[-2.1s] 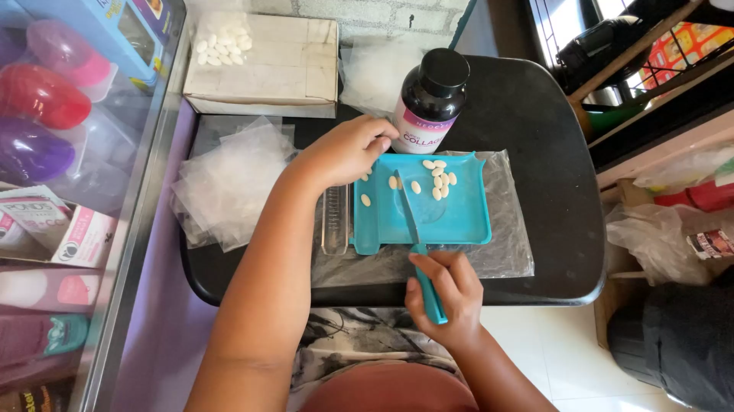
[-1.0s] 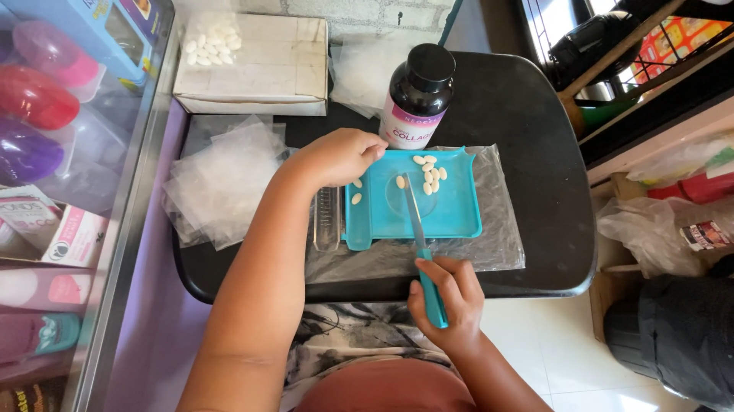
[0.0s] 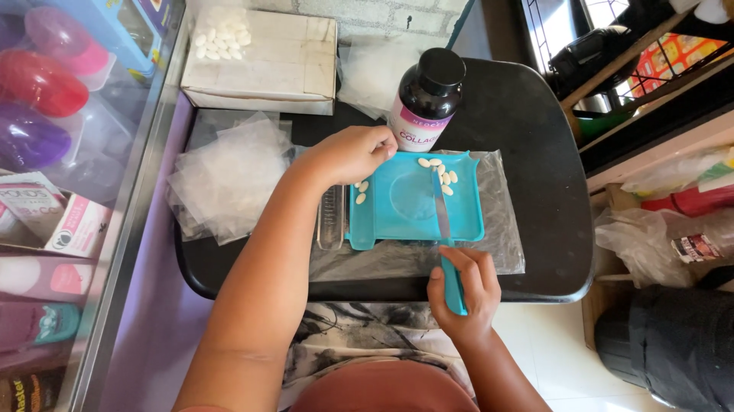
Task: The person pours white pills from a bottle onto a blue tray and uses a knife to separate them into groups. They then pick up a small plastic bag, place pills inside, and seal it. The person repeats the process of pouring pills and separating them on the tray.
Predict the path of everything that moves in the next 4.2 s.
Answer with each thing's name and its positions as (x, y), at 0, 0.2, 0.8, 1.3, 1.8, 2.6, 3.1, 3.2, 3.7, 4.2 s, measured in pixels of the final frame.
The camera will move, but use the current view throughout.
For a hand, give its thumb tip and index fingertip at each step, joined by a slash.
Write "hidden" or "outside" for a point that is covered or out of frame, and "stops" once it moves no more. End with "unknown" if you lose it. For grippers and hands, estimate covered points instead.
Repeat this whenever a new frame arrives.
knife with teal handle: (446, 240) (436, 235) (395, 230) (448, 240) (441, 227) (402, 235) (464, 265) (462, 262) (412, 250) (429, 248)
left hand: (388, 152)/(385, 153) (383, 149)/(382, 153) (371, 138)/(377, 147) (379, 136)/(379, 147) (380, 137)/(382, 148) (375, 138)/(385, 140) (407, 129)/(394, 136) (405, 127)/(393, 135) (394, 129)/(397, 134) (400, 146)/(399, 144)
right hand: (440, 266)/(444, 249) (430, 261)/(434, 240) (396, 260)/(391, 239) (441, 265)/(447, 246) (436, 252)/(438, 231) (402, 266)/(398, 246) (460, 292)/(463, 277) (458, 291)/(461, 277) (412, 280)/(410, 263) (426, 278)/(426, 262)

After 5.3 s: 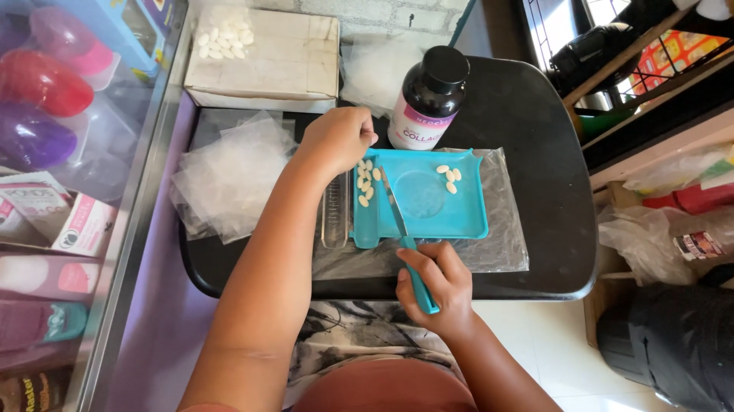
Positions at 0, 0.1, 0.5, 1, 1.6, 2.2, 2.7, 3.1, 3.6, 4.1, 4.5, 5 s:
knife with teal handle: (406, 237) (402, 237) (450, 241) (447, 235) (404, 235) (450, 235) (511, 232) (502, 226) (498, 225) (481, 219) stops
left hand: (373, 137)/(363, 137) (375, 137)/(365, 138) (404, 150)/(405, 145) (405, 153)/(407, 149) (367, 145)/(389, 144) (427, 144)/(429, 134) (481, 221)/(504, 208) (491, 250)/(504, 238) (491, 258)/(496, 256) (318, 219)/(326, 203) (301, 249)/(307, 218) (309, 255)/(313, 218)
right hand: (407, 268)/(402, 251) (404, 269)/(398, 252) (446, 267)/(448, 253) (442, 261)/(443, 244) (406, 265)/(401, 248) (445, 264)/(450, 248) (511, 261)/(509, 245) (501, 256)/(504, 241) (497, 263)/(504, 242) (383, 267)/(371, 246) (333, 276)/(319, 244) (336, 280)/(323, 241)

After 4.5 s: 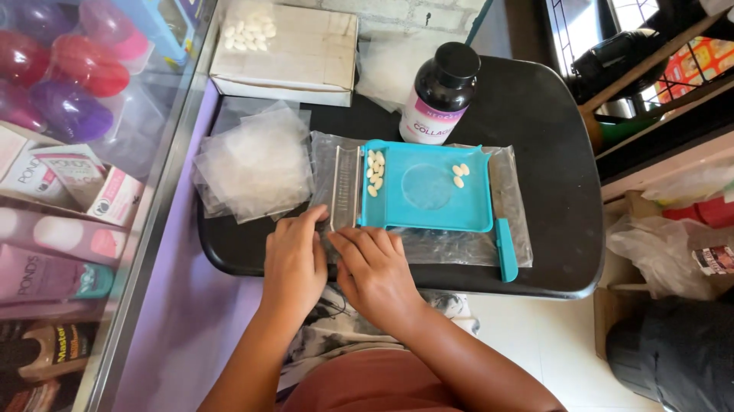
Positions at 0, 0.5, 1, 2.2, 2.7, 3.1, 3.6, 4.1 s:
black bottle cap: (456, 61) (456, 61) (456, 61) (436, 74) (429, 80) (437, 71) (440, 54) (340, 129)
left hand: (315, 237)/(322, 207) (322, 243)/(328, 207) (353, 252)/(367, 211) (445, 123)/(405, 34) (446, 117)/(407, 37) (446, 117)/(399, 39) (449, 121)/(393, 41) (332, 167)/(313, 108)
right hand: (344, 264)/(332, 232) (346, 269)/(336, 229) (379, 256)/(375, 227) (419, 72)/(471, 66) (438, 92)/(419, 53) (432, 83)/(424, 26) (436, 61)/(422, 10) (343, 150)/(354, 114)

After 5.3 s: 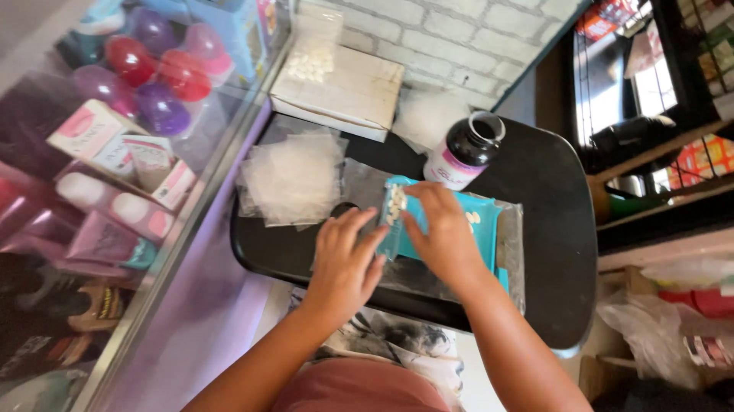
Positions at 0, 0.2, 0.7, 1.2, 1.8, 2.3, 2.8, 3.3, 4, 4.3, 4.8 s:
knife with teal handle: (502, 271) (502, 271) (502, 271) (502, 271) (502, 271) (502, 271) (515, 267) (553, 232) (526, 143) (534, 171) (546, 174)
blue pill counting tray: (438, 227) (438, 227) (438, 227) (453, 227) (473, 230) (452, 240) (444, 252) (447, 242) (414, 160) stops
white oval pill: (495, 218) (495, 218) (495, 218) (495, 218) (516, 219) (495, 224) (484, 238) (492, 224) (464, 133) (469, 127) (490, 123)
white oval pill: (488, 217) (488, 217) (488, 217) (488, 217) (507, 218) (487, 225) (476, 240) (483, 226) (456, 136) stops
white oval pill: (486, 228) (486, 228) (486, 228) (486, 228) (505, 231) (485, 238) (475, 251) (482, 239) (456, 151) stops
left hand: (378, 254)/(379, 224) (421, 273)/(427, 245) (436, 272)/(444, 261) (455, 271)/(449, 244) (454, 262)/(450, 211) (414, 251)/(416, 205) (409, 260)/(413, 217) (409, 250)/(411, 203) (374, 173)/(366, 111) (378, 167)/(370, 109) (379, 165)/(373, 106)
right hand: (406, 215)/(408, 191) (468, 218)/(471, 202) (501, 239)/(513, 214) (506, 239)/(518, 210) (531, 244)/(544, 208) (526, 243)/(531, 221) (506, 267)/(524, 255) (546, 250)/(557, 236) (538, 178)/(537, 140) (541, 195)/(538, 164) (550, 196)/(546, 169)

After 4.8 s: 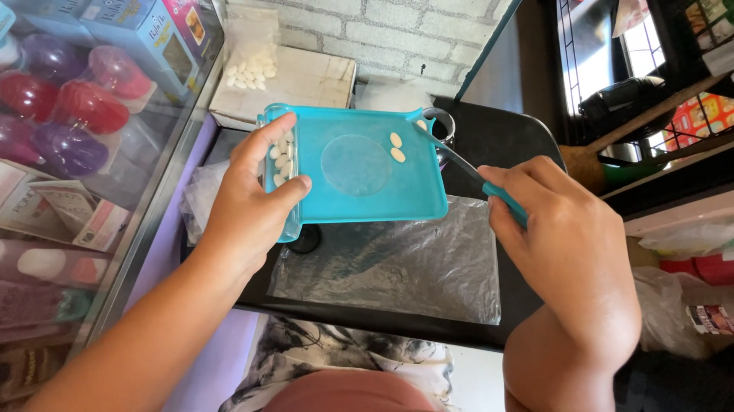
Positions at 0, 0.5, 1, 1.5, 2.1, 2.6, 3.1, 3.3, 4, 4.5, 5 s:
knife with teal handle: (482, 182) (487, 179) (478, 191) (491, 174) (468, 211) (485, 187) (483, 172) (486, 165) (465, 239) (477, 256) (483, 253)
blue pill counting tray: (356, 166) (355, 167) (354, 168) (355, 169) (354, 168) (355, 169) (355, 170) (355, 171) (375, 236) (416, 242) (425, 243)
white oval pill: (398, 154) (401, 158) (399, 158) (400, 160) (398, 159) (422, 142) hidden hidden hidden hidden hidden
left hand: (309, 185)/(291, 121) (308, 183)/(295, 120) (308, 183)/(295, 119) (307, 184)/(296, 120) (308, 183)/(294, 121) (307, 184)/(294, 121) (308, 185)/(295, 123) (308, 187)/(293, 123) (324, 257)/(312, 190) (381, 248)/(363, 196) (390, 250)/(373, 198)
right hand: (493, 204)/(485, 173) (499, 201)/(490, 174) (494, 217)/(479, 185) (500, 190)/(494, 170) (496, 240)/(481, 211) (494, 207)/(486, 179) (497, 189)/(490, 172) (494, 185)/(491, 148) (458, 257)/(474, 235) (471, 271)/(481, 252) (480, 268)/(489, 248)

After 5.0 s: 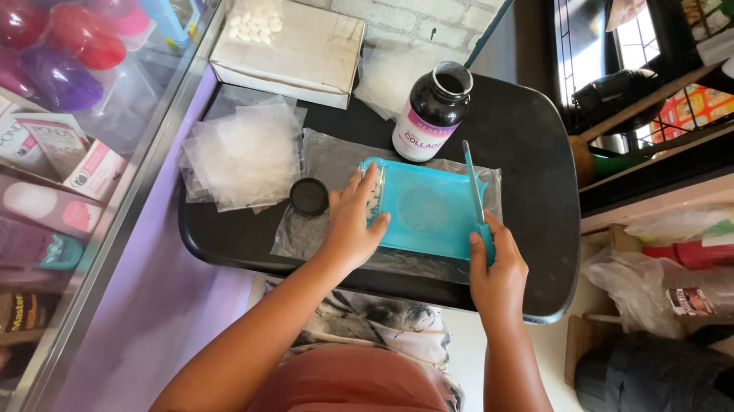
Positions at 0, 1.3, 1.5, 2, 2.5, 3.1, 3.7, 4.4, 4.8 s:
knife with teal handle: (481, 217) (523, 235) (500, 236) (492, 242) hidden hidden hidden hidden hidden
small clear plastic bag: hidden hidden hidden hidden hidden (225, 150) (224, 142) (249, 115) (345, 103)
left hand: (387, 217)/(374, 162) (476, 261)/(493, 244) (476, 262)/(495, 240) (472, 259)/(490, 241) (400, 232)/(400, 227) (234, 184)/(226, 182) (226, 188)/(196, 160) (230, 187)/(193, 157) (324, 154)/(307, 140)
right hand: (476, 233)/(486, 215) (515, 257)/(530, 245) (497, 258)/(510, 258) (486, 257)/(497, 257) (442, 230)/(447, 224) (262, 211)/(257, 199) (225, 179)/(242, 150) (287, 117)/(289, 106) (368, 124)/(376, 105)

